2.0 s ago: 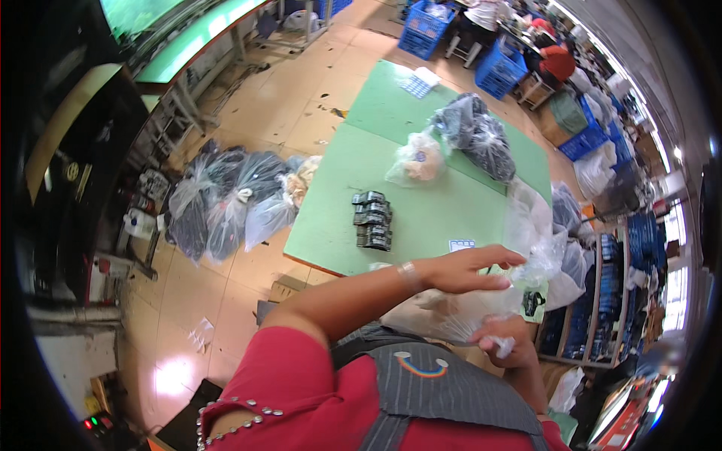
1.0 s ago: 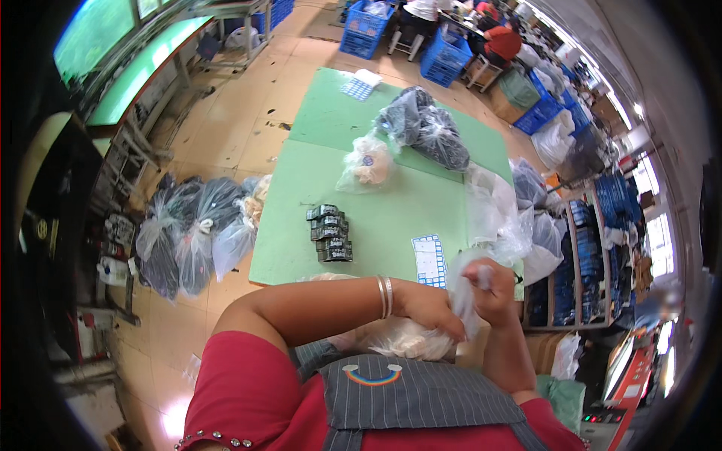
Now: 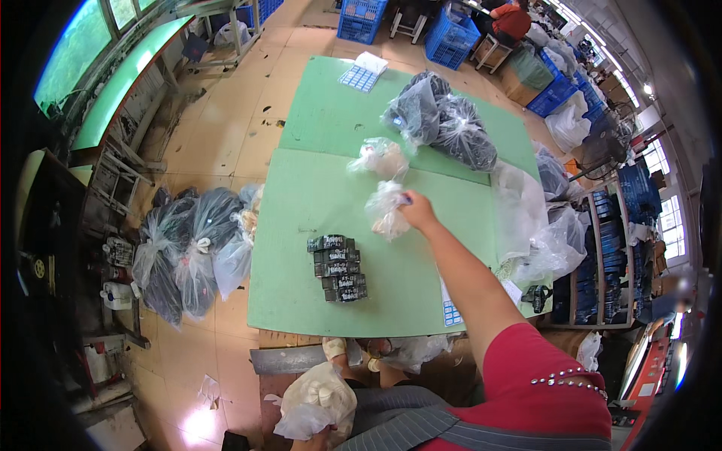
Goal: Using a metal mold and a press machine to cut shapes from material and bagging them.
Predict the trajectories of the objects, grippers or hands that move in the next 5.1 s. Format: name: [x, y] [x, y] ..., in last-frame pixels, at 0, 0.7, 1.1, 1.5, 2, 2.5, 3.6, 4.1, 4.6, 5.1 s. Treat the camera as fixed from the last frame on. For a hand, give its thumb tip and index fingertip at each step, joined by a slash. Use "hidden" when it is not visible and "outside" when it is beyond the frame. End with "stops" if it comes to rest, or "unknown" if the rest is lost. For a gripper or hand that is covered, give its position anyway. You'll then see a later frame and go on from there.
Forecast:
large clear bag of beige cut pieces: [317, 404] [375, 367] [413, 363] [575, 303] [519, 324] [410, 331] [424, 321] [433, 332] [432, 334] [437, 348]
small labeled bag of beige pieces: [389, 210] [405, 166] stops
left hand: [342, 417]/[340, 404] [409, 400]/[409, 383] [454, 332]/[458, 326] [551, 291]/[554, 276] [547, 318]/[550, 304] [420, 289]/[426, 277] [434, 321]/[428, 313] [443, 324]/[446, 321] [436, 323]/[441, 320] [436, 331]/[447, 319]
right hand: [395, 205]/[398, 195] [443, 406]/[447, 393] [491, 366]/[489, 381] [524, 336]/[516, 323] [570, 307]/[564, 297] [438, 326]/[445, 306] [444, 333]/[446, 328] [452, 327]/[453, 319] [445, 338]/[447, 329] [463, 335]/[468, 332]

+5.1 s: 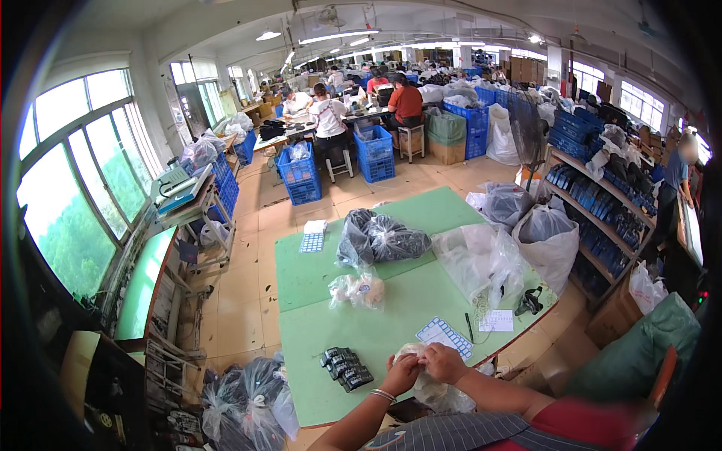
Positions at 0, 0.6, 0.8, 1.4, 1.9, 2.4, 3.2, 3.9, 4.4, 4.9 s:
large clear bag of beige cut pieces: [431, 381] [395, 340] [395, 306] [391, 313] [391, 313] [391, 313] [391, 313] [394, 351] [395, 346] [399, 356]
small blue-bordered sticker label: hidden hidden hidden hidden hidden [449, 338] [449, 339] [439, 337] [419, 334] [462, 333]
left hand: [417, 369]/[422, 358] [370, 303]/[380, 304] [364, 295]/[371, 296] [430, 356]/[421, 353] [446, 345]/[446, 343] [442, 338]/[445, 341] [407, 354]/[386, 338] [369, 381]/[382, 377] [385, 367]/[384, 369] [421, 391]/[421, 383]
right hand: [422, 360]/[426, 356] [441, 354]/[444, 353] [452, 380]/[455, 380] [448, 342]/[448, 340] [451, 338]/[446, 331] [448, 340]/[447, 335] [451, 341]/[452, 338] [440, 336]/[440, 337] [424, 330]/[421, 333] [461, 326]/[460, 327]

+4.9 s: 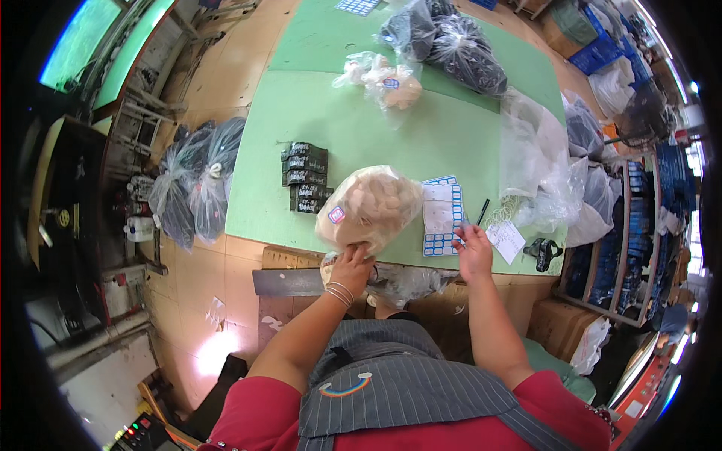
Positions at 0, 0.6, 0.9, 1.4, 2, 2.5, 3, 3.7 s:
large clear bag of beige cut pieces: [369, 210] [359, 216] [354, 210] [356, 213] [394, 76] [360, 42] [330, 35] [330, 35]
small blue-bordered sticker label: [460, 235] [345, 222] [343, 210] [353, 214] [342, 70] hidden hidden hidden
black metal cutting mold: [300, 151] [300, 151] [300, 151] [300, 151] [300, 151] [300, 151] [300, 151] [234, 102]
left hand: [368, 268]/[374, 257] [379, 272]/[381, 262] [375, 266]/[377, 257] [352, 249]/[331, 236] [354, 135]/[356, 121] [332, 63]/[330, 63] [292, 48]/[289, 63] [228, 116]/[230, 116]
right hand: [466, 226]/[464, 224] [347, 220]/[352, 216] [344, 215]/[349, 200] [355, 208]/[361, 178] [406, 221]/[419, 205] [407, 216]/[419, 200] [408, 211]/[420, 194] [401, 211]/[409, 206]

